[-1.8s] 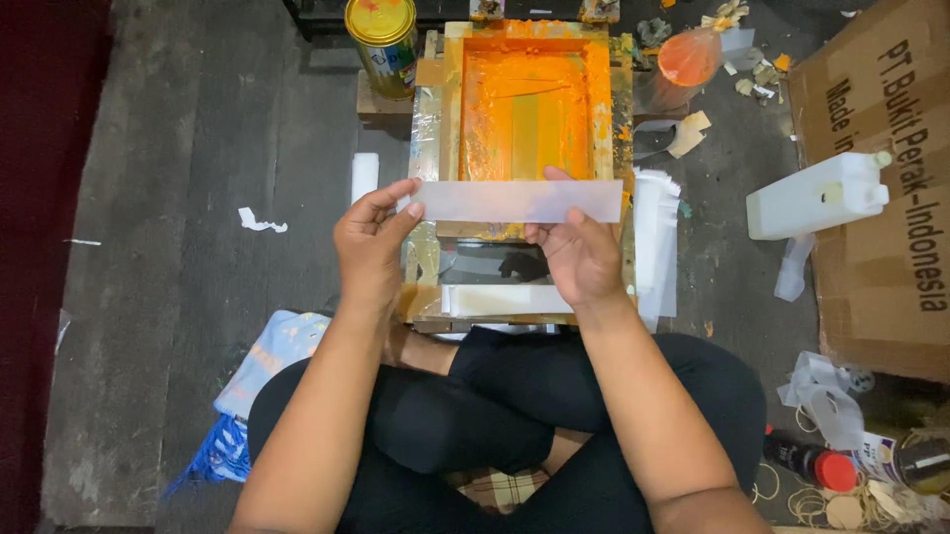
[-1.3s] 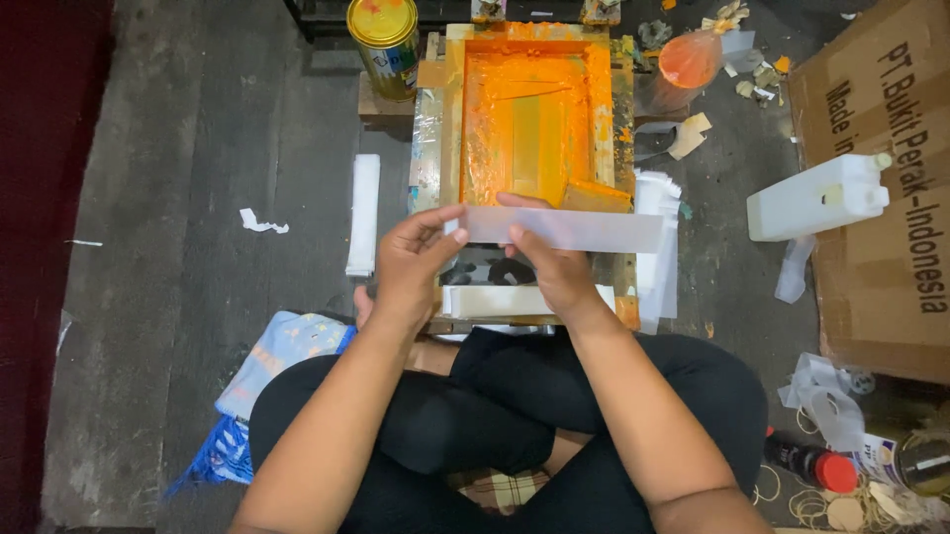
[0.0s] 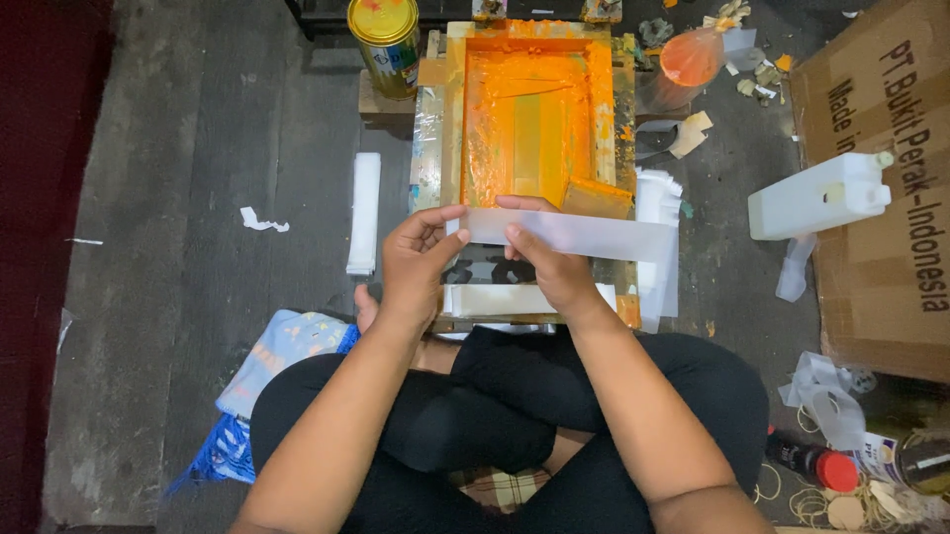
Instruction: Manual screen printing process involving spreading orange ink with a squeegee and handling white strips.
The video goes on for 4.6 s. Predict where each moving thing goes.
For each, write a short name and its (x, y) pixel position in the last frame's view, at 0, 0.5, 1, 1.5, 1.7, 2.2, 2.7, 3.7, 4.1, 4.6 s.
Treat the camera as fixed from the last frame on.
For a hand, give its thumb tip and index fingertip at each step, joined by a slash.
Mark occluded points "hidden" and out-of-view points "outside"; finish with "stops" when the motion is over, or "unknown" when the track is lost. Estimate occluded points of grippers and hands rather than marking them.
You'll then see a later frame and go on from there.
translucent white strip: (561, 233) (520, 221) (484, 213) (461, 202) (466, 200) (455, 212) (457, 216) (491, 213) (512, 177) (529, 210)
left hand: (474, 234)/(462, 206) (435, 220)/(426, 191) (401, 215)/(389, 186) (381, 204)/(347, 178) (382, 192)/(373, 164) (472, 227)/(463, 185) (457, 224)/(446, 194) (419, 223)/(410, 199) (432, 225)/(421, 211) (509, 295)/(501, 268)
right hand: (510, 225)/(503, 199) (519, 219)/(513, 192) (525, 214)/(520, 189) (540, 206)/(530, 184) (546, 205)/(537, 181) (529, 216)/(522, 193) (529, 215)/(520, 196) (560, 211)/(560, 196) (579, 162)/(591, 135) (556, 141)/(562, 132)

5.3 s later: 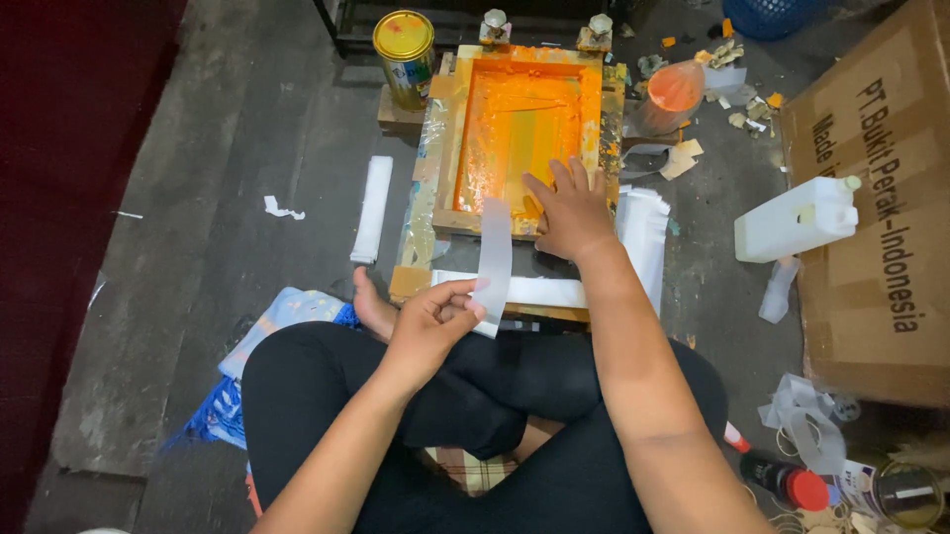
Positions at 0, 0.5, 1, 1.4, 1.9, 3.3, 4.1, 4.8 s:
translucent white strip: (494, 264) (485, 294) (516, 217) (518, 197) (512, 199) hidden hidden hidden
wooden screen printing frame with orange ink: (522, 139) (521, 124) (518, 87) (509, 96) (507, 98) (518, 143) stops
wooden squeegee: (561, 217) (572, 189) (588, 110) (584, 106) (581, 108) (559, 214) (531, 135) (519, 185)
left hand: (480, 311)/(481, 284) (475, 336)/(474, 309) (504, 256)/(494, 227) (528, 272)/(517, 242) (536, 281)/(513, 245) (456, 273)/(442, 228) (463, 264)/(444, 210) (464, 265)/(447, 216)
right hand: (543, 244)/(529, 181) (548, 220)/(545, 172) (556, 145)/(573, 104) (555, 137)/(574, 99) (554, 143)/(572, 100) (538, 243)/(539, 174) (545, 147)/(529, 132) (528, 199)/(512, 174)

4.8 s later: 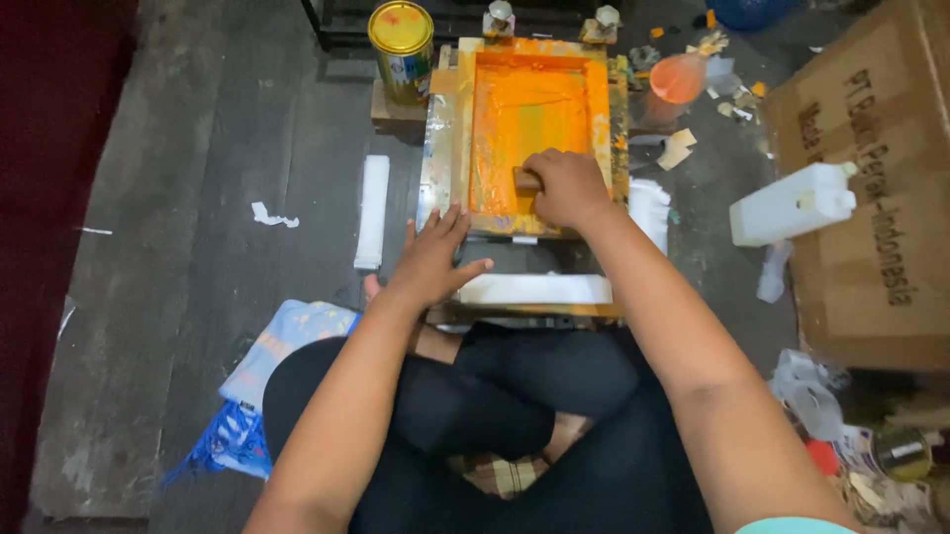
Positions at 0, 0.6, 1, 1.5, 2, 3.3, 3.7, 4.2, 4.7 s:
wooden squeegee: (537, 179) (541, 196) (541, 129) (533, 172) (535, 207) (531, 198) (536, 209) (538, 131) (531, 171)
left hand: (492, 265)/(466, 215) (492, 265)/(469, 219) (495, 261)/(473, 208) (499, 256)/(479, 211) (494, 262)/(472, 219) (490, 255)/(470, 215) (490, 251)/(470, 217) (492, 247)/(476, 204) (499, 244)/(480, 204)
right hand: (547, 193)/(528, 169) (554, 210)/(534, 189) (554, 137)/(544, 131) (544, 193)/(526, 160) (546, 221)/(525, 196) (533, 214)/(526, 191) (544, 231)/(528, 201) (542, 140)/(540, 133) (538, 194)/(521, 155)

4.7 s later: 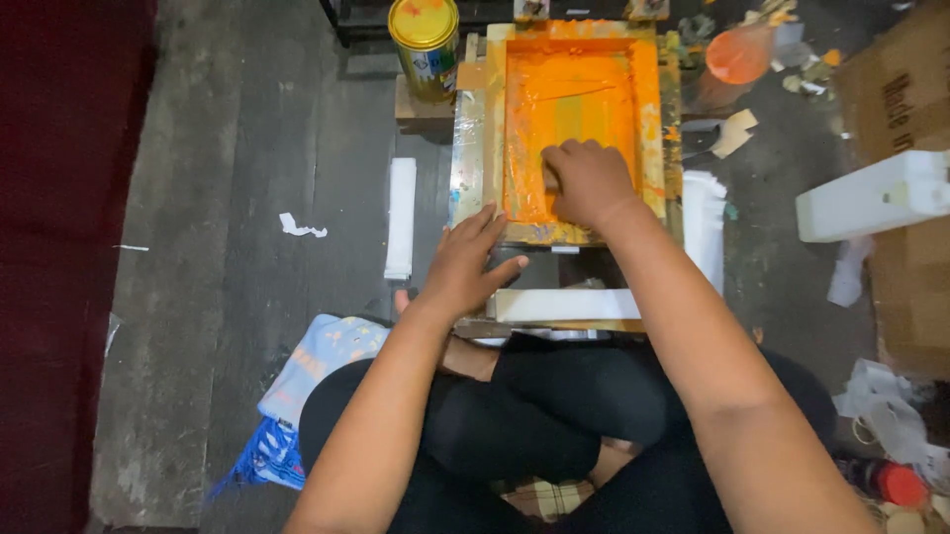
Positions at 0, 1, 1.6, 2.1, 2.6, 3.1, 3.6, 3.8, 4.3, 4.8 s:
wooden squeegee: (560, 175) (568, 145) (565, 179) (565, 221) (565, 158) (564, 186) (565, 222) (563, 214) (564, 141) (564, 222)
left hand: (525, 262)/(504, 216) (519, 269)/(501, 223) (522, 266)/(505, 220) (515, 279)/(497, 238) (524, 271)/(500, 222) (524, 272)/(502, 221) (520, 277)/(496, 231) (522, 273)/(498, 226) (528, 262)/(502, 212) (523, 276)/(501, 228)
right hand: (568, 201)/(549, 158) (579, 157)/(562, 143) (570, 200)/(558, 170) (572, 245)/(552, 202) (577, 163)/(571, 162) (571, 201)/(564, 187) (572, 241)/(562, 211) (566, 230)/(560, 213) (569, 144)/(567, 152) (573, 240)/(562, 217)

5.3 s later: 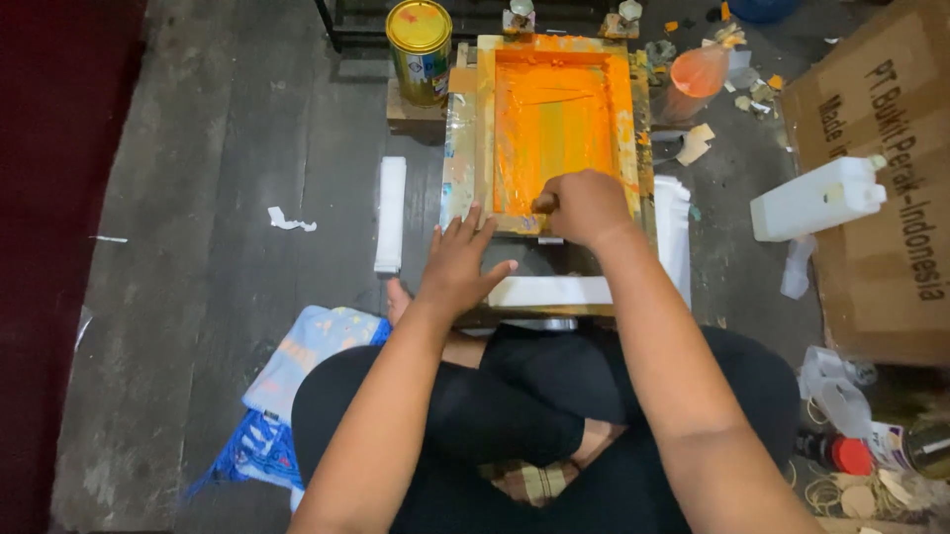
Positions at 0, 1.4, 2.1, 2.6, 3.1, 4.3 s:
wooden squeegee: (552, 203) (554, 207) (548, 167) (555, 215) (555, 170) (553, 220)
right hand: (561, 217)/(549, 202) (566, 222)/(541, 196) (552, 180)/(536, 152) (569, 233)/(544, 196) (563, 183)/(553, 175) (565, 237)/(544, 201)

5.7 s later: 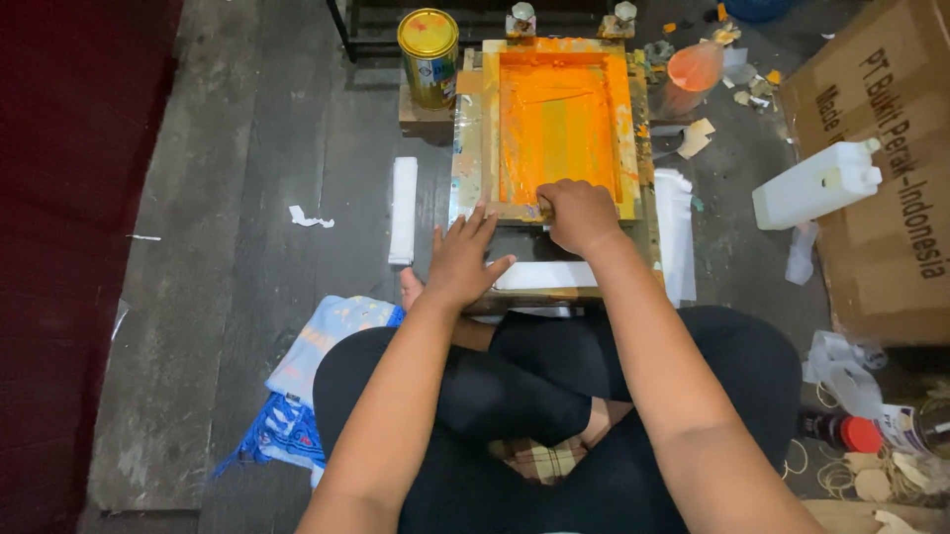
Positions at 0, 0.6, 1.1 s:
wooden squeegee: (552, 208) (553, 156) (549, 179)
right hand: (563, 226)/(542, 194) (566, 170)/(551, 159) (555, 199)/(540, 170)

